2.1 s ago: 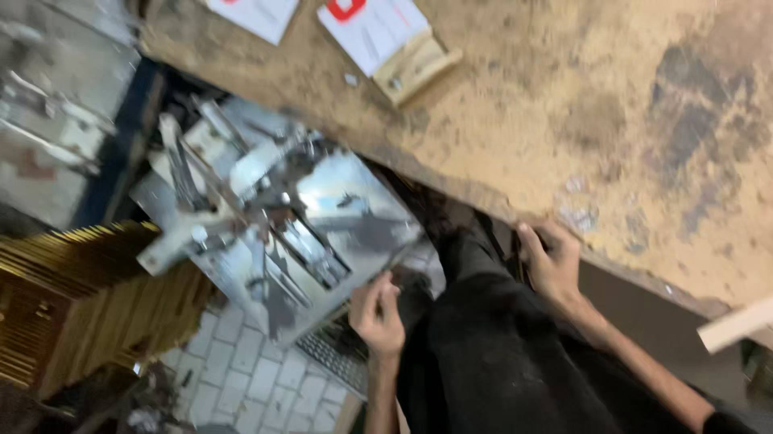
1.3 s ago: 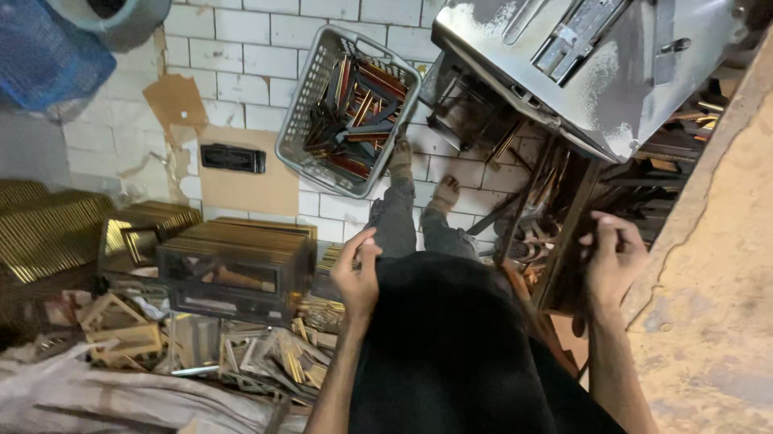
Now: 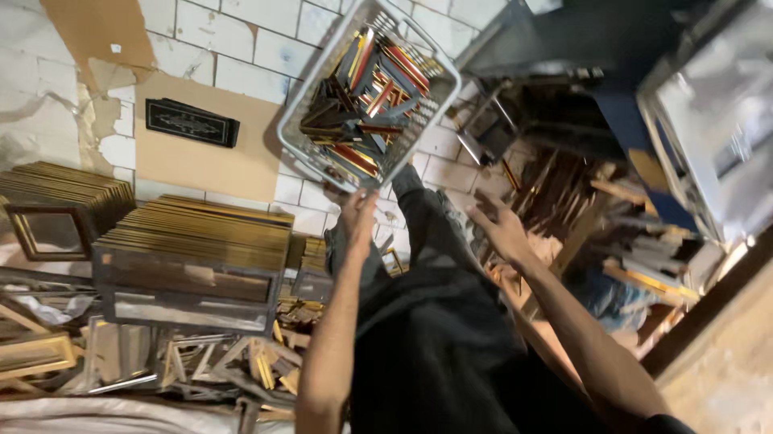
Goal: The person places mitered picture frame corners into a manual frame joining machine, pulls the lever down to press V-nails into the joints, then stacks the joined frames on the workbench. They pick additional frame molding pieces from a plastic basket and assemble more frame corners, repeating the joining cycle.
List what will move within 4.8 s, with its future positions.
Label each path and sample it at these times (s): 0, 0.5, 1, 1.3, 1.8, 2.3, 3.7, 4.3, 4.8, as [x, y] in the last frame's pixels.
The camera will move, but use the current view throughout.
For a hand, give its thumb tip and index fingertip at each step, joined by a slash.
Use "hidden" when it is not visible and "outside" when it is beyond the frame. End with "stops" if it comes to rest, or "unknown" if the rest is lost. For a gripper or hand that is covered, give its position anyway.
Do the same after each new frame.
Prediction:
bundle of red and gold molding pieces: hidden [385, 84] [380, 107] [383, 115] [378, 104] [385, 113] [385, 109] [379, 121] [385, 109]
left hand: [376, 187]/[369, 181] [408, 124]/[388, 81] [402, 134]/[394, 114] [406, 160]/[397, 145] [400, 123]/[386, 122] [396, 126]/[375, 129] [399, 109]/[381, 131] [404, 123]/[392, 127] [404, 111]/[391, 107]
right hand: [467, 209]/[478, 191] [405, 90]/[413, 68] [414, 93]/[416, 77] [412, 95]/[419, 73] [413, 101]/[420, 73] [419, 126]/[406, 116] [400, 129]/[414, 85] [398, 137]/[388, 106] [410, 143]/[404, 119]

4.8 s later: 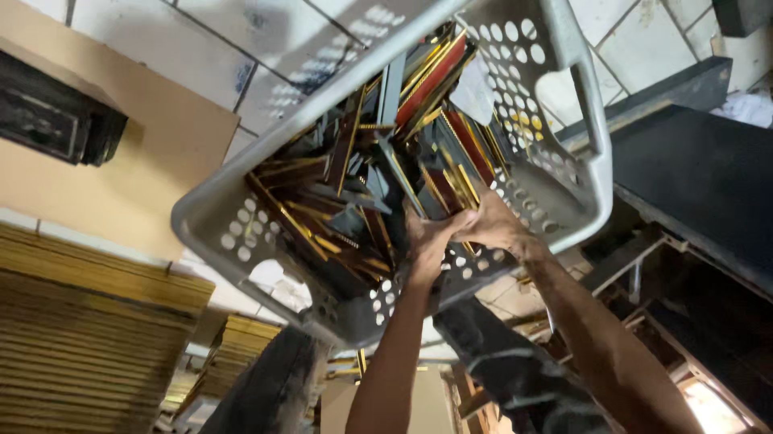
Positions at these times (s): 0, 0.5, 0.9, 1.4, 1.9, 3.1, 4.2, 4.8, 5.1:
bundle of red and gold molding pieces: [435, 181] [506, 287] outside outside outside outside outside outside outside
left hand: [476, 212]/[448, 178] [560, 363]/[523, 273] unknown
right hand: [451, 238]/[452, 186] [504, 367]/[533, 255] outside outside outside outside outside outside outside

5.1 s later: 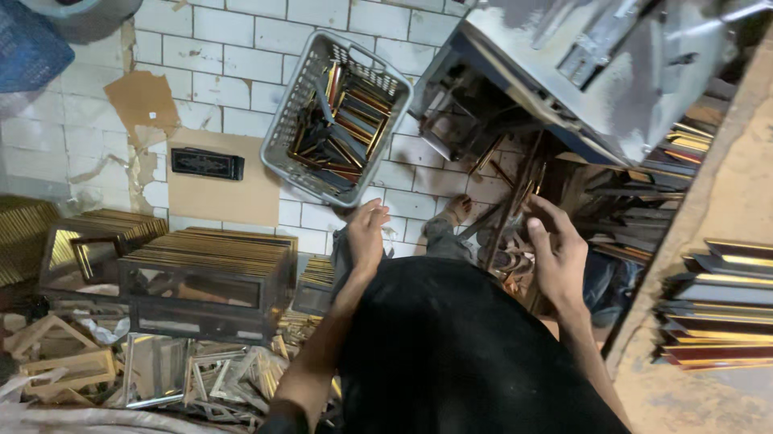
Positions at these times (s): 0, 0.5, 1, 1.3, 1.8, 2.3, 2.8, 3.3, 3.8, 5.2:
bundle of red and gold molding pieces: hidden [322, 113] [339, 113] [349, 126] [347, 127] [349, 133] [327, 136] [289, 139] [398, 198] outside
left hand: [379, 207]/[381, 200] [334, 155]/[342, 160] [350, 120]/[352, 146] [361, 123]/[348, 159] [369, 126]/[351, 150] [369, 134]/[361, 143] [363, 142]/[348, 142] [328, 141]/[330, 130] [406, 239]/[381, 194] [653, 391]/[674, 370]
right hand: [534, 221]/[538, 200] [385, 162]/[405, 127] [355, 125]/[369, 88] [372, 136]/[387, 93] [369, 143]/[374, 97] [380, 159]/[373, 135] [363, 170]/[351, 135] [311, 175]/[315, 124] [399, 241]/[431, 205] [636, 407]/[681, 433]

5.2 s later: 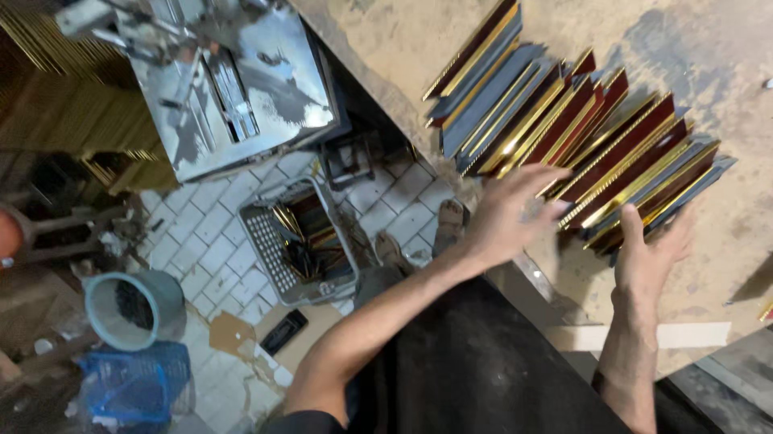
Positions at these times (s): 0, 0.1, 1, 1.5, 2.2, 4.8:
bundle of red and gold molding pieces: [640, 175] [639, 174] [595, 194] stops
metal frame joining machine: [223, 72] [223, 72] [278, 87] [270, 95] [267, 109] [271, 139]
left hand: [560, 212]/[562, 176] [444, 212]/[444, 201] [235, 165]/[261, 148] [232, 156]/[246, 142] [259, 201]/[270, 177] [286, 186]/[276, 177]
right hand: [621, 216]/[689, 193] [639, 222]/[701, 201] [512, 303]/[516, 294] [488, 311]/[490, 295] [411, 107]/[390, 128] unknown

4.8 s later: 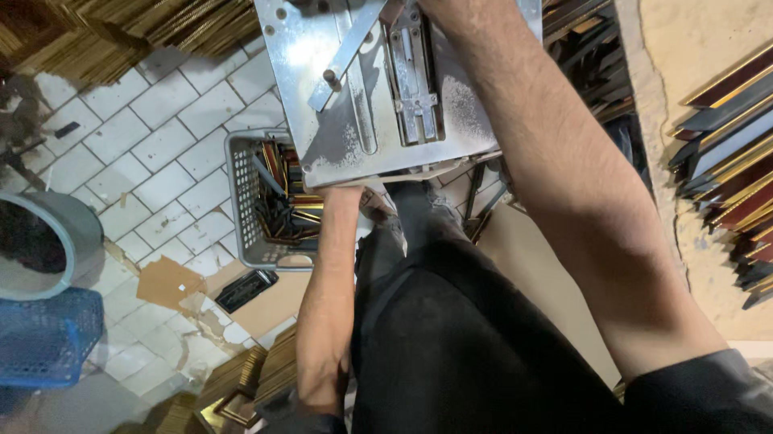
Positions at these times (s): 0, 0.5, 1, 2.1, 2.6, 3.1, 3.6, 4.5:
metal frame joining machine: [393, 72] [403, 30] stops
red and gold molding strip: hidden hidden [771, 69] [502, 102] [355, 83] [373, 58] [372, 56] [365, 76]
red and gold molding strip: hidden hidden hidden [693, 93] [455, 101] [439, 47] [440, 48] [432, 54]
red and gold molding strip: hidden hidden hidden hidden [737, 92] [737, 92] [737, 92] [765, 104]
left hand: [372, 135]/[349, 117] [309, 190]/[316, 184] [509, 168]/[513, 154] [488, 137]/[468, 114] [359, 119]/[346, 96] [378, 87]/[364, 65] [367, 90]/[354, 69] [653, 147]/[659, 117]

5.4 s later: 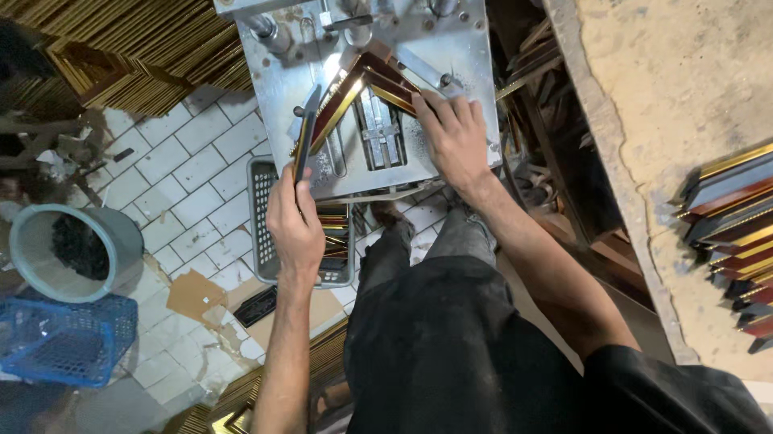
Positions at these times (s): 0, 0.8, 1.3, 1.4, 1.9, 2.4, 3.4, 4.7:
red and gold molding strip: [396, 75] [396, 75] [425, 166] [429, 184] hidden hidden hidden hidden
red and gold molding strip: [306, 135] [341, 94] [359, 112] [367, 128] hidden hidden hidden hidden
red and gold molding strip: [396, 96] [407, 82] [413, 93] hidden hidden hidden hidden hidden
red and gold picture frame: hidden hidden hidden hidden [399, 139] [397, 148] [395, 144] [649, 7]
left hand: [304, 185]/[297, 165] [355, 128]/[341, 107] [394, 160]/[393, 139] [404, 184]/[410, 161] [354, 123]/[340, 110] [351, 115]/[333, 94] [358, 111]/[342, 101] [695, 213]/[700, 166]
right hand: [431, 131]/[419, 101] [419, 109]/[420, 92] [415, 114]/[425, 103] [423, 130]/[422, 110] [430, 112]/[433, 92] [424, 136]/[413, 107] [441, 121]/[459, 130] outside

